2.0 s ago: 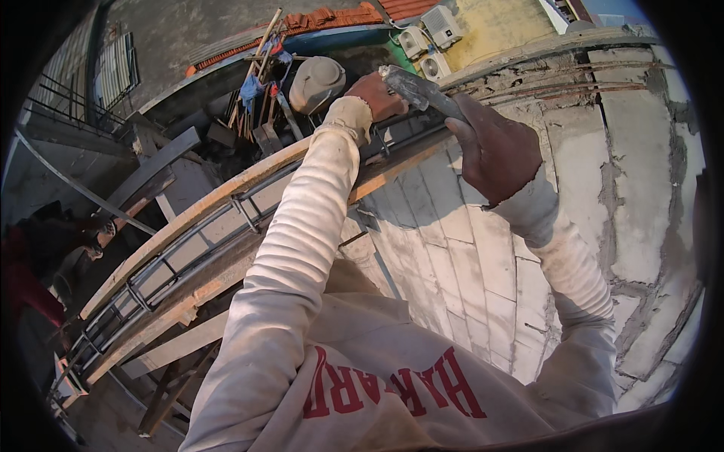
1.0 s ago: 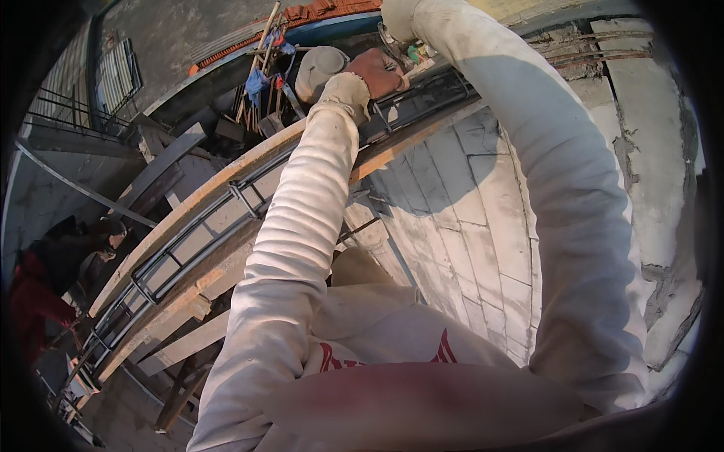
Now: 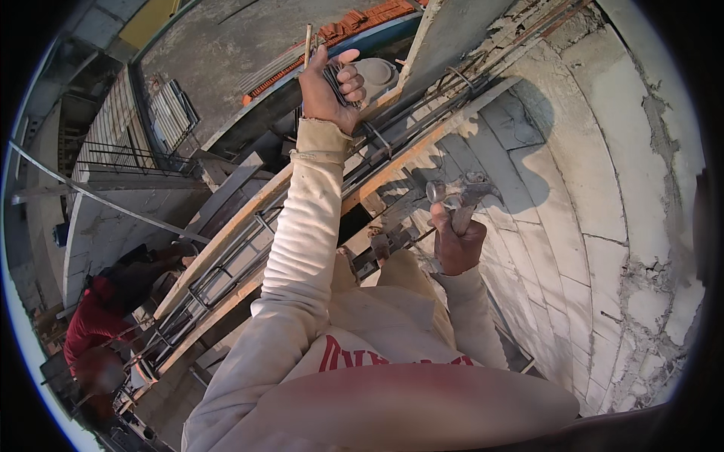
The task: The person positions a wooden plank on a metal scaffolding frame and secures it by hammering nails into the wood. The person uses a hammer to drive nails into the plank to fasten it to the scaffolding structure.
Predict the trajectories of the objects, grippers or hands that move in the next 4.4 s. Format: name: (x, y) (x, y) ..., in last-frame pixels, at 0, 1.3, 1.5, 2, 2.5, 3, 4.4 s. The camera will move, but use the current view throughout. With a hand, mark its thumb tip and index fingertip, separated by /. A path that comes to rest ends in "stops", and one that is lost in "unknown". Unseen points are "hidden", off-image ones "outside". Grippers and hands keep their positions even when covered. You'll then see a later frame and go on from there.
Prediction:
claw hammer with wooden handle: (464, 206) (318, 117) (316, 109) (336, 135) (359, 164) (372, 161) (391, 137)
bunch of nails: (336, 81) (293, 159) (261, 179) hidden hidden hidden hidden
left hand: (323, 53)/(356, 57) (292, 153)/(306, 138) (258, 172)/(272, 162) (215, 216)/(254, 206) (221, 207)/(253, 205) (272, 304)/(289, 322) (325, 286)/(324, 287)
right hand: (434, 209)/(437, 233) (323, 160)/(321, 157) (309, 154)/(315, 150) (328, 166)/(333, 164) (346, 189)/(345, 187) (362, 180)/(367, 170) (381, 159)/(387, 159)

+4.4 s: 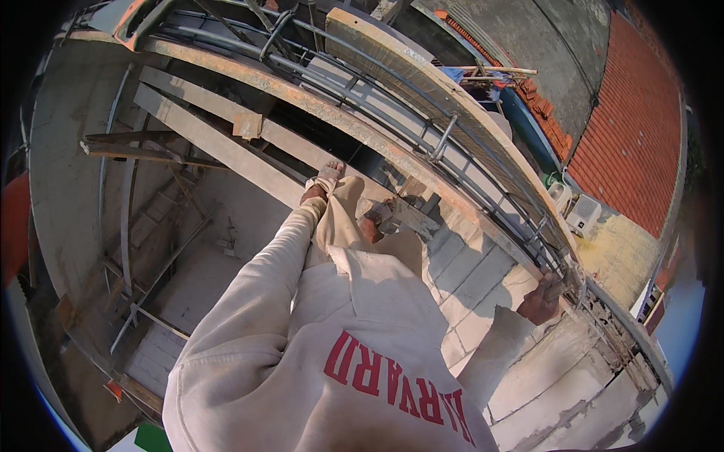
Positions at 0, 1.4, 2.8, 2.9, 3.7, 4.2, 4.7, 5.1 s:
claw hammer with wooden handle: (565, 282) (550, 292) (534, 297) (534, 297) (539, 292) (540, 293) (535, 296) (535, 296)
left hand: (335, 187)/(328, 182) (319, 199)/(315, 200) (322, 190)/(315, 184) (320, 189)/(314, 183) (319, 186)/(312, 180) (318, 186)/(310, 180) (316, 184)/(308, 179) (304, 190)/(296, 186)
right hand: (550, 276)/(543, 274) (542, 280)/(539, 275) (524, 287)/(533, 281) (523, 290)/(531, 284) (529, 283)/(537, 278) stops

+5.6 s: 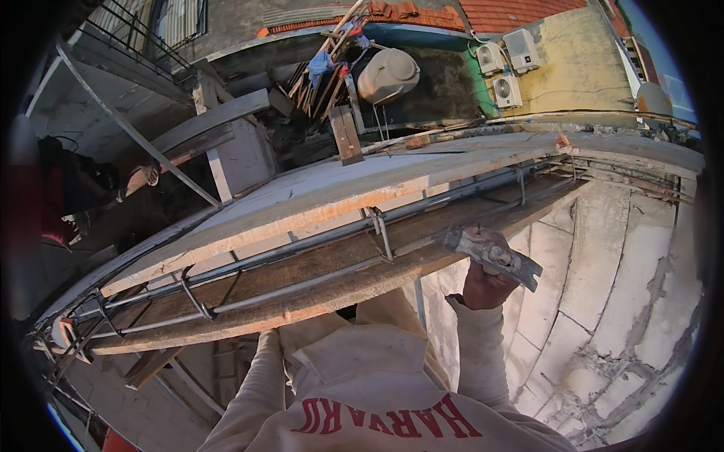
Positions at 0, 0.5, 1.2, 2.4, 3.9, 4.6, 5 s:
claw hammer with wooden handle: (491, 259) (490, 266) (517, 240) (521, 235) (496, 224) (528, 239) (498, 255)
small metal nail: hidden hidden hidden hidden hidden (464, 281) (470, 265)
left hand: (277, 304)/(270, 306) (276, 310)/(269, 313) (281, 322)/(280, 325) (290, 307)/(291, 311) (280, 320)/(282, 317) (463, 278)/(471, 268) (470, 258)/(463, 255)
right hand: (474, 243)/(473, 234) (471, 240)/(474, 230) (487, 228)/(483, 225) (487, 222)/(482, 234) (476, 224)/(469, 216) (499, 248)/(493, 238) (479, 275)/(473, 269)

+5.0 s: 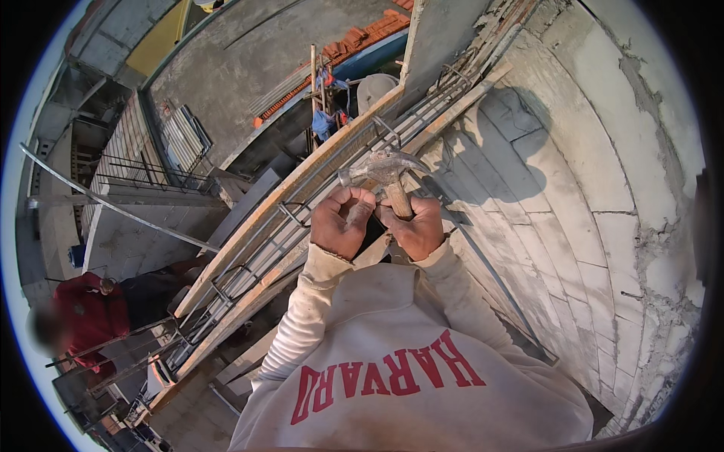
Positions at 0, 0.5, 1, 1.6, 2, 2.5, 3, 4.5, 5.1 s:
claw hammer with wooden handle: (393, 186) (407, 184) (458, 168) (431, 114) (412, 94) (424, 79) (420, 89) (477, 182) (474, 186)
small metal nail: (373, 206) (387, 208) (371, 94) (379, 94) (384, 92) hidden hidden (418, 121) (425, 125)
left hand: (369, 201)/(368, 202) (384, 217)/(387, 207) (379, 96)/(372, 91) (386, 94)/(379, 89) (384, 100)/(382, 90) (380, 107)/(383, 92) (381, 108)/(379, 93) (418, 124)/(419, 123) (421, 128)/(421, 122)
right hand: (382, 209)/(378, 208) (397, 210)/(392, 215) (449, 194)/(444, 190) (432, 138)/(432, 139) (417, 108)/(425, 107) (424, 102)/(428, 108) (425, 109)/(428, 114) (477, 197)/(466, 215) (475, 200)/(461, 205)

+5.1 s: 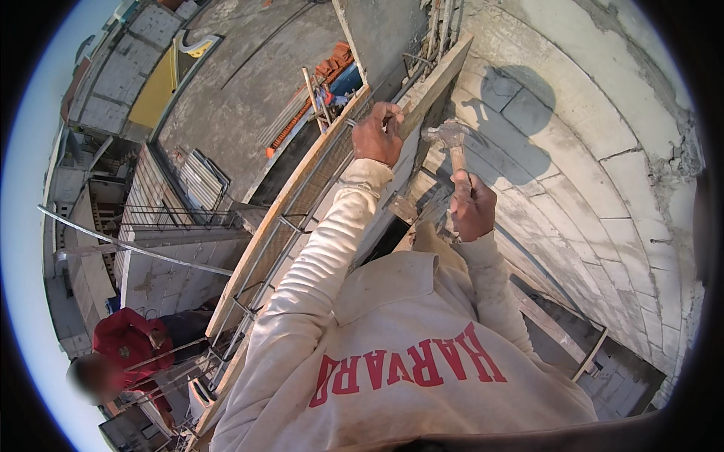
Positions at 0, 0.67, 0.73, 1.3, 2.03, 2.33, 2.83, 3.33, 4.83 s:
claw hammer with wooden handle: (458, 160) (425, 123) (428, 121) (438, 118) (426, 120) (426, 121) (437, 135) (315, 230) (269, 264)
left hand: (395, 119)/(393, 113) (399, 125)/(386, 109) (399, 127)/(386, 111) (401, 128)/(391, 108) (395, 141)/(390, 126) (396, 142)/(393, 125) (391, 148)/(383, 128) (254, 265)/(243, 259) (241, 276)/(231, 269)
right hand: (460, 173)/(451, 183) (433, 141)/(439, 145) (433, 142)/(439, 145) (439, 140)/(448, 144) (425, 138)/(437, 139) (427, 139)/(438, 141) (433, 157)/(439, 162) (321, 237)/(315, 219) (445, 267)/(447, 268)

